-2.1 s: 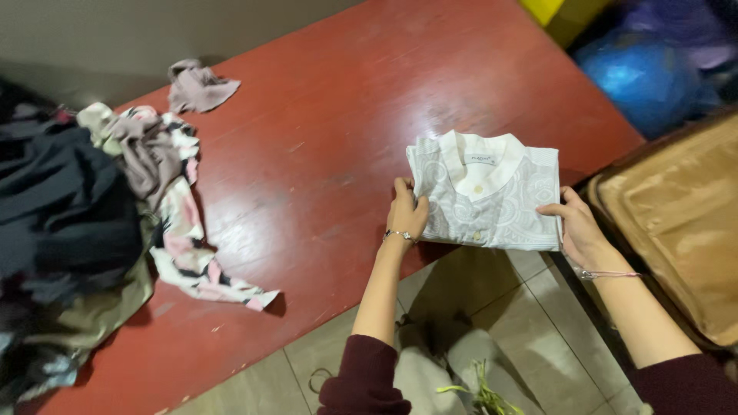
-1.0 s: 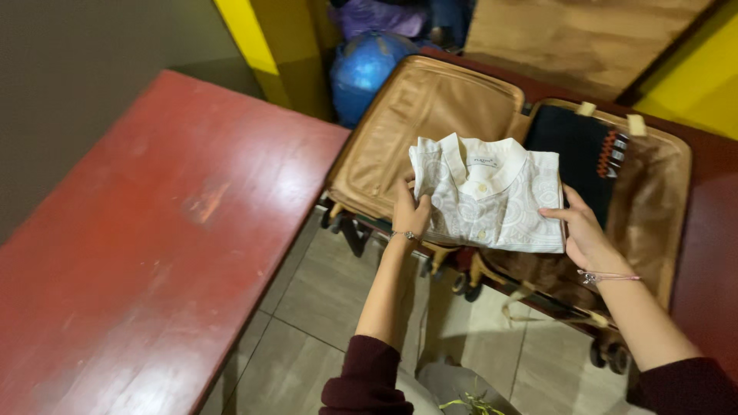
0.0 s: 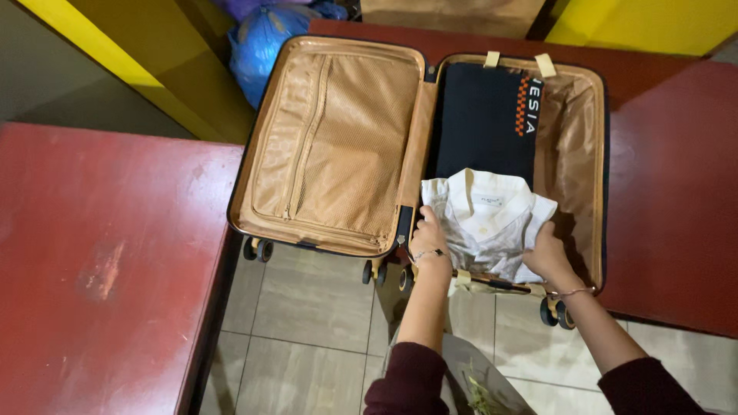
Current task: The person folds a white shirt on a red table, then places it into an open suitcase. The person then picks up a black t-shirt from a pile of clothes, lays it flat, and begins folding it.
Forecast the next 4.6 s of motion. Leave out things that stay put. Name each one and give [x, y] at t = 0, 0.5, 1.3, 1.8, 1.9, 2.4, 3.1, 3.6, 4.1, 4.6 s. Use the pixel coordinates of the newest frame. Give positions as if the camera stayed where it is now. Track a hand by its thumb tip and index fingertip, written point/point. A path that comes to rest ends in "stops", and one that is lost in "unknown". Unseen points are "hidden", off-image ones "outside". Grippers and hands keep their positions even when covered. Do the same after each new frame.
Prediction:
folded white shirt: [487, 226] [489, 214] [476, 216] [471, 213] [469, 213] [477, 222] [488, 217] stops
folded black shirt with orange checkered print: [487, 121] [487, 121] [487, 121] [487, 121] [487, 121] [487, 121] [481, 132] [493, 137] [516, 117] [532, 60]
left hand: [431, 224]/[423, 214] [482, 227]/[466, 189] [482, 260]/[471, 218] [463, 240]/[465, 230] [462, 239]/[460, 228] [459, 266]/[453, 253] [465, 197]/[436, 180] [493, 187]/[445, 184] [500, 153]/[482, 142] [496, 115]/[509, 113]
right hand: [525, 249]/[543, 231] [508, 244]/[536, 192] [485, 261]/[505, 216] [499, 238]/[501, 233] [501, 240]/[504, 232] [490, 269]/[490, 260] [525, 195]/[524, 203] [536, 195]/[540, 200] [551, 184]/[549, 168] [639, 139]/[581, 139]

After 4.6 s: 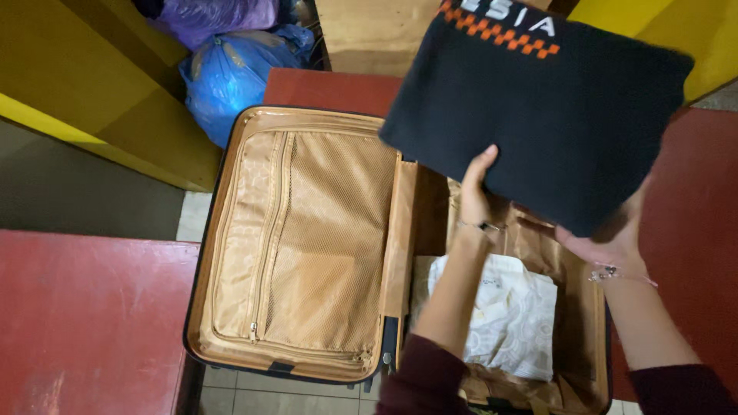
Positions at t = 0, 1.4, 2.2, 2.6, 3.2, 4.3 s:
folded white shirt: [503, 315] [503, 315] [503, 315] [498, 317] [504, 274] [494, 283]
folded black shirt with orange checkered print: [536, 113] [492, 217] [509, 207] [516, 173] stops
left hand: [491, 150]/[505, 139] [481, 208]/[468, 169] [487, 262]/[489, 223] [490, 320]/[465, 271] [490, 301]/[476, 258] [418, 318]/[389, 286]
right hand: [659, 172]/[589, 161] [517, 199]/[543, 167] [516, 253]/[530, 219] [505, 307]/[532, 267] [504, 286]/[532, 245] [531, 309]/[541, 259]

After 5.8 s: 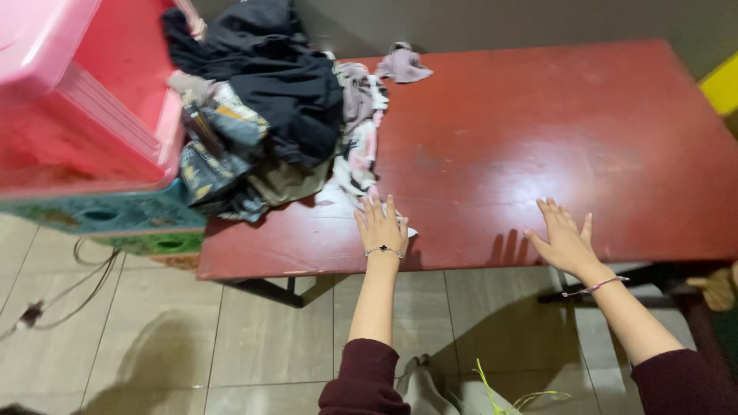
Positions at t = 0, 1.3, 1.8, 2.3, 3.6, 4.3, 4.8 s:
black t-shirt with motorcycle print: [288, 104] [288, 104] [288, 104] [305, 83] [372, 123] [459, 130] [539, 122]
left hand: [405, 220]/[388, 195] [319, 135]/[315, 126] [328, 139]/[310, 140] [333, 134]/[324, 133] [334, 114]/[321, 102] [430, 122]/[425, 127] [484, 117]/[478, 98]
right hand: [526, 233]/[542, 200] [421, 151]/[420, 124] [422, 158]/[423, 136] [369, 153]/[368, 102] [451, 148]/[441, 152] [543, 132]/[539, 132] [645, 141]/[677, 139]

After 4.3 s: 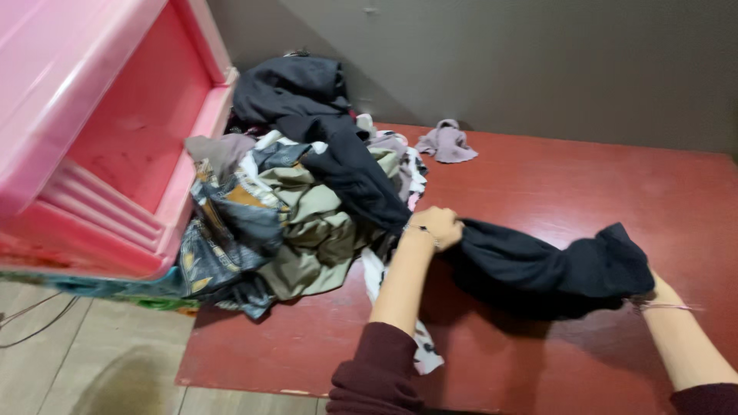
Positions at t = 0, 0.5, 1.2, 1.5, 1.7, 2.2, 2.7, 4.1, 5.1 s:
black t-shirt with motorcycle print: [496, 256] [588, 273] [584, 275] [611, 264] [618, 223] [602, 219] [585, 232] [546, 269] [540, 276]
left hand: [458, 225]/[451, 224] [522, 226]/[517, 203] [510, 203]/[508, 209] [507, 187]/[495, 177] [543, 216]/[512, 178] [546, 265]/[543, 248] [460, 252]/[462, 232] [500, 279]/[453, 242] [492, 207]/[487, 195]
right hand: [591, 256]/[586, 252] [707, 273]/outside [652, 297]/[663, 295] [697, 260]/[716, 254] [658, 248]/[694, 217] [592, 282]/[590, 267] [624, 289]/[627, 273] [603, 297]/[625, 255] [645, 257]/[643, 253]

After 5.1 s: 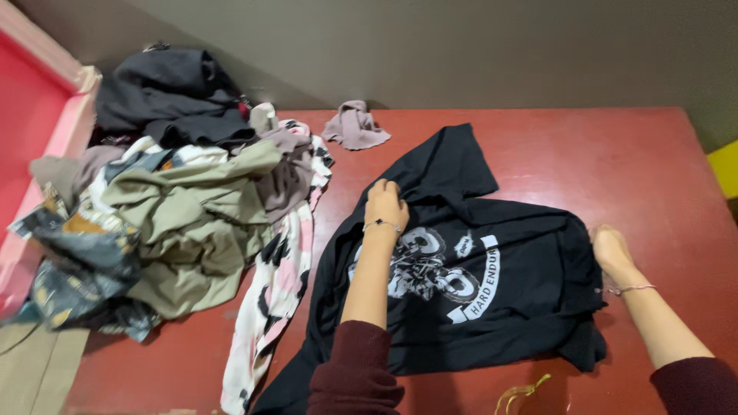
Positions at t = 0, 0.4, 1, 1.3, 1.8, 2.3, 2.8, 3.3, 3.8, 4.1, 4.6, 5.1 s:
black t-shirt with motorcycle print: [444, 277] [450, 280] [460, 244] [448, 239] [456, 240] [447, 242] [446, 239] [445, 240] [450, 242] [446, 244] [453, 246] [473, 279]
left hand: [400, 201]/[396, 188] [403, 205]/[382, 186] [314, 138]/[303, 135] [384, 197]/[377, 177] [378, 236]/[351, 210] [310, 233]/[308, 217] [322, 249]/[313, 229] [326, 248]/[312, 226] [292, 265]/[288, 236] [335, 272]/[326, 250] [426, 349]/[424, 332] [386, 362]/[396, 345]
right hand: [580, 238]/[582, 232] [598, 263]/[608, 255] [626, 176]/[656, 156] [521, 215]/[541, 183] [534, 246]/[561, 221] [536, 250]/[563, 225] [537, 248]/[564, 224] [542, 241]/[567, 216] [535, 250]/[548, 224] [549, 268]/[562, 244] [589, 339]/[597, 322] [694, 373]/[687, 361]

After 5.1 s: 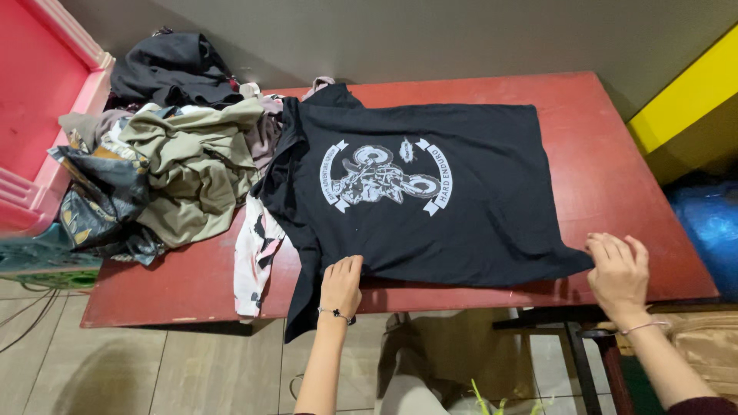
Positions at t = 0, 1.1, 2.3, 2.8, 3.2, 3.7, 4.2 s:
black t-shirt with motorcycle print: [415, 190] [410, 205] [391, 189] [391, 187] [404, 191] [411, 196] [410, 197]
left hand: [353, 276]/[360, 260] [295, 271]/[285, 276] [305, 232]/[293, 216] [307, 224]/[290, 213] [322, 209]/[308, 194] [328, 200]/[311, 182] [331, 200]/[313, 183]
right hand: [596, 253]/[589, 243] [541, 245]/[554, 248] [376, 201]/[368, 178] [403, 179]/[402, 158] [478, 176]/[488, 156] [480, 183]/[496, 160] [481, 182]/[496, 160]

